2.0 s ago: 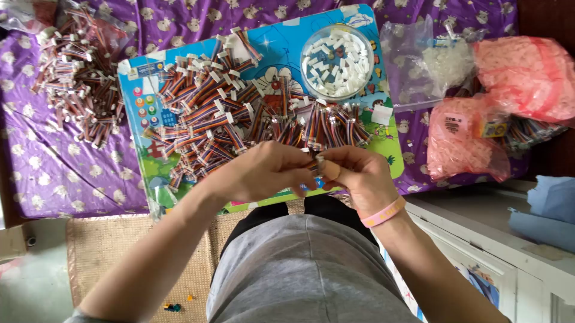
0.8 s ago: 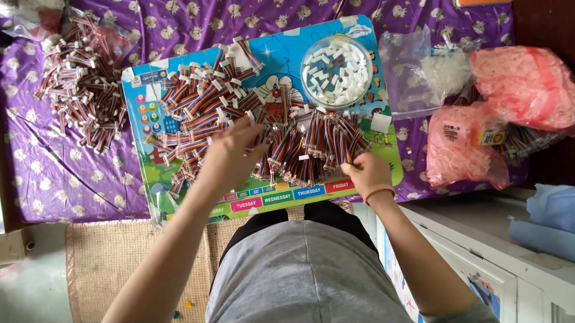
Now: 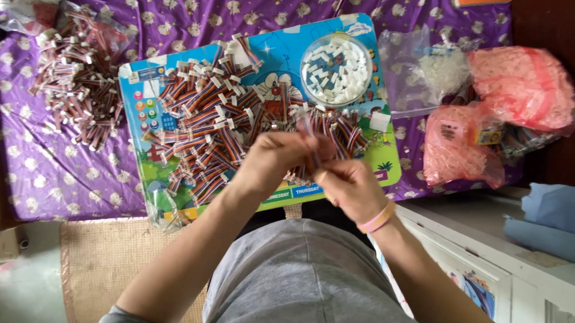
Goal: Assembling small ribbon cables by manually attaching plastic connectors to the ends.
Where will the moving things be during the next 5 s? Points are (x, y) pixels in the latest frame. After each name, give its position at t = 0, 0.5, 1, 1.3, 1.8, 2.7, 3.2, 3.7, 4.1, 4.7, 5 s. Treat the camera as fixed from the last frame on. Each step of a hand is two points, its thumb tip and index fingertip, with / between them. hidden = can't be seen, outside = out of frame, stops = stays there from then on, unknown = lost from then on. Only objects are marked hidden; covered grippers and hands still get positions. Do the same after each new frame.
multicolored ribbon cable: (310, 144) (310, 189) (317, 171) (296, 191) (294, 198) (283, 210) (281, 207) (280, 203) (277, 200) (282, 194) (301, 188)
left hand: (319, 140)/(325, 151) (334, 171)/(331, 191) (318, 165)/(324, 167) (314, 182)/(318, 189) (310, 194)/(314, 202) (309, 207)/(313, 212) (308, 210)/(312, 211) (308, 206)/(313, 205) (306, 201)/(309, 202) (307, 193)/(307, 200) (301, 194)/(306, 196)
right hand: (317, 177)/(314, 184) (321, 153)/(317, 155) (338, 144)/(328, 134) (327, 172)/(321, 143) (318, 187)/(310, 179) (325, 190)/(316, 182) (327, 197)/(316, 184) (324, 194)/(316, 183) (321, 194)/(316, 184) (315, 189)/(312, 179) (314, 186)/(312, 179)

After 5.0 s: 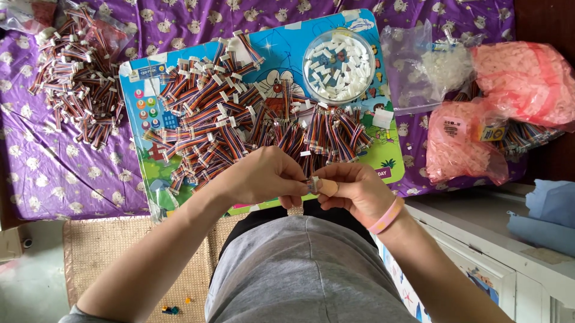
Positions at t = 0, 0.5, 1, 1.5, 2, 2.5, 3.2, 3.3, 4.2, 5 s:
multicolored ribbon cable: (304, 187) (309, 174) (307, 172) (309, 166) (308, 158) (308, 158) (308, 158) (308, 156) (307, 159) hidden
left hand: (305, 192)/(309, 194) (311, 175)/(313, 191) (300, 172)/(303, 186) (303, 169)/(301, 182) (303, 165)/(295, 165) (303, 165)/(297, 168) (297, 156)/(299, 157) (298, 156)/(300, 159) (299, 161)/(303, 162) (233, 135)/(229, 122)
right hand: (317, 184)/(315, 178) (317, 171)/(315, 166) (314, 173)/(314, 167) (315, 168)/(314, 162) (320, 163)/(318, 157) (319, 162)/(315, 156) (319, 159)/(313, 154) (321, 159)/(314, 153) (316, 159)/(315, 152) (326, 84)/(344, 62)

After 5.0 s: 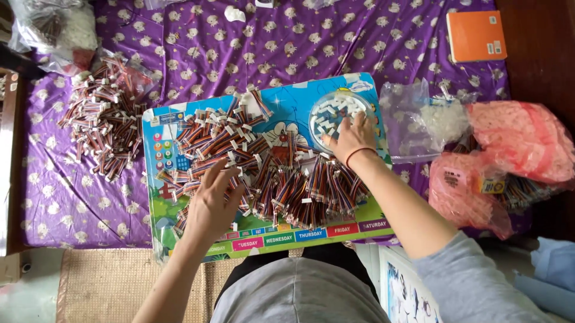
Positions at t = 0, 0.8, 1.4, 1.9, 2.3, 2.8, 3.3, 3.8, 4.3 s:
multicolored ribbon cable: hidden (283, 194) (306, 163) (308, 165) (318, 177) (300, 198) (289, 232) (287, 216) (285, 221)
handful of white plastic connectors: hidden (334, 119) (350, 123) (354, 136) (330, 209) (332, 215) (335, 222) (326, 209) (325, 211)
left hand: (240, 186)/(238, 174) (285, 201)/(284, 198) (306, 171)/(294, 169) (299, 171)/(300, 170) (309, 199)/(314, 191) (301, 187)/(309, 194) (312, 224)/(309, 246) (297, 207)/(305, 210) (300, 215)/(305, 223)
right hand: (329, 139)/(346, 120) (331, 115)/(334, 123) (353, 112)/(341, 115) (351, 119)/(343, 115) (313, 184)/(307, 190) (299, 223)/(302, 230) (308, 199)/(304, 203) (322, 193)/(303, 182) (309, 204)/(300, 190)

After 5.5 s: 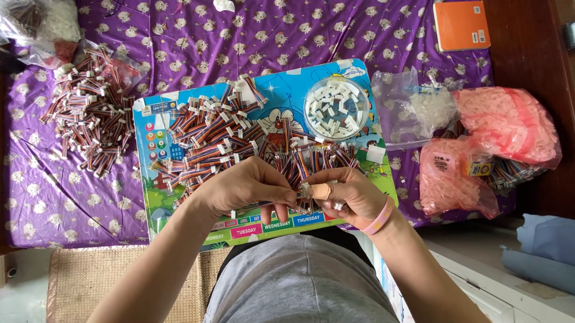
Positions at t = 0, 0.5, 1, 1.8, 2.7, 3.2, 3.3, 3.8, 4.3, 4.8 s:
multicolored ribbon cable: (292, 196) (292, 196) (296, 196) (296, 200) (299, 188) (294, 194) (294, 192) (278, 183) hidden hidden
handful of white plastic connectors: (337, 203) (335, 204) (337, 205) (339, 209) (331, 199) (325, 194) (323, 194) (316, 201) (334, 187) (344, 180)
left hand: (295, 201)/(298, 204) (296, 200)/(296, 206) (298, 198)/(300, 202) (296, 204)/(298, 210) (303, 192)/(304, 206) (291, 193)/(299, 196) (293, 192)/(298, 199) (280, 184)/(278, 197) (302, 140)/(282, 137) (296, 138)/(279, 132)
right hand: (313, 192)/(306, 185) (313, 194)/(304, 185) (315, 193)/(305, 189) (309, 196)/(303, 188) (306, 189)/(306, 181) (298, 194)/(299, 190) (297, 192)/(297, 188) (294, 183)/(291, 182) (323, 160)/(314, 164) (333, 151)/(322, 156)

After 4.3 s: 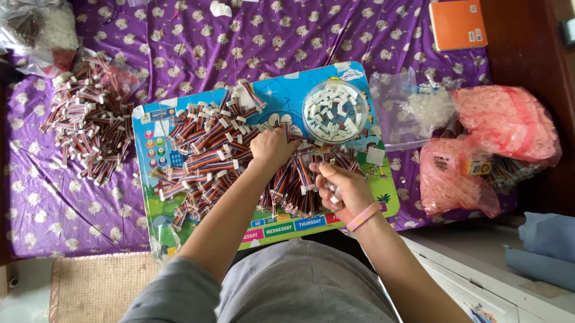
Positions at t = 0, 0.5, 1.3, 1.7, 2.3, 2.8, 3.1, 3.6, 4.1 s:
multicolored ribbon cable: (288, 135) (290, 133) (323, 154) (313, 166) (316, 164) (317, 177) (318, 194) (313, 183) (300, 187)
handful of white plastic connectors: (333, 192) (343, 185) (355, 179) (353, 200) (344, 187) (343, 195) (344, 197) (345, 199) (339, 194)
left hand: (300, 145)/(280, 141) (294, 142)/(277, 137) (308, 162)/(311, 159) (306, 182)/(322, 145) (333, 171)/(330, 189) (301, 147)/(315, 146) (326, 178)/(332, 189) (316, 182)/(320, 191) (310, 192)/(317, 194)
right hand: (322, 166)/(312, 169) (331, 156)/(320, 161) (342, 152)/(336, 160) (335, 177)/(322, 182) (320, 187)/(318, 186) (317, 199)/(313, 198) (318, 169)/(312, 166) (326, 164)/(319, 165) (321, 186)/(306, 167)

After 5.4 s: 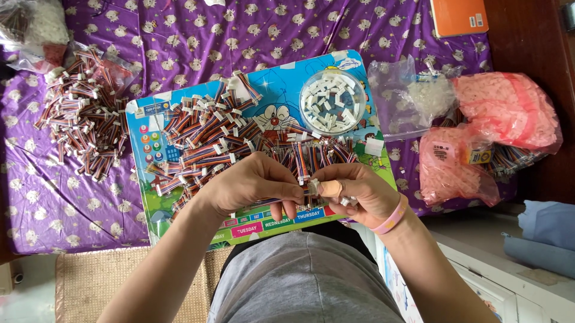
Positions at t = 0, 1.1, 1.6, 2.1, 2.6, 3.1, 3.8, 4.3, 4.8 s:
multicolored ribbon cable: (301, 193) (305, 191) (303, 183) (300, 185) (224, 158) hidden hidden hidden hidden
multicolored ribbon cable: (299, 157) (299, 157) (299, 157) (299, 157) (299, 157) (301, 160) (305, 174) (301, 199) (306, 186)
handful of white plastic connectors: (347, 200) (344, 197) (338, 192) (332, 185) (351, 182) (347, 191) (344, 189) (340, 187) (331, 183)
left hand: (303, 198)/(305, 202) (305, 195)/(305, 199) (299, 184)/(302, 197) (295, 182)/(300, 189) (230, 157)/(231, 157) (303, 174)/(292, 174) (305, 155)/(314, 157) (320, 181)/(319, 196) (313, 187)/(318, 194)
right hand: (322, 191)/(312, 181) (313, 189)/(314, 186) (312, 181)/(311, 178) (302, 181)/(302, 177) (338, 153)/(330, 159) (335, 166)/(331, 174) (314, 197)/(314, 203) (310, 168)/(304, 175) (322, 166)/(311, 157)

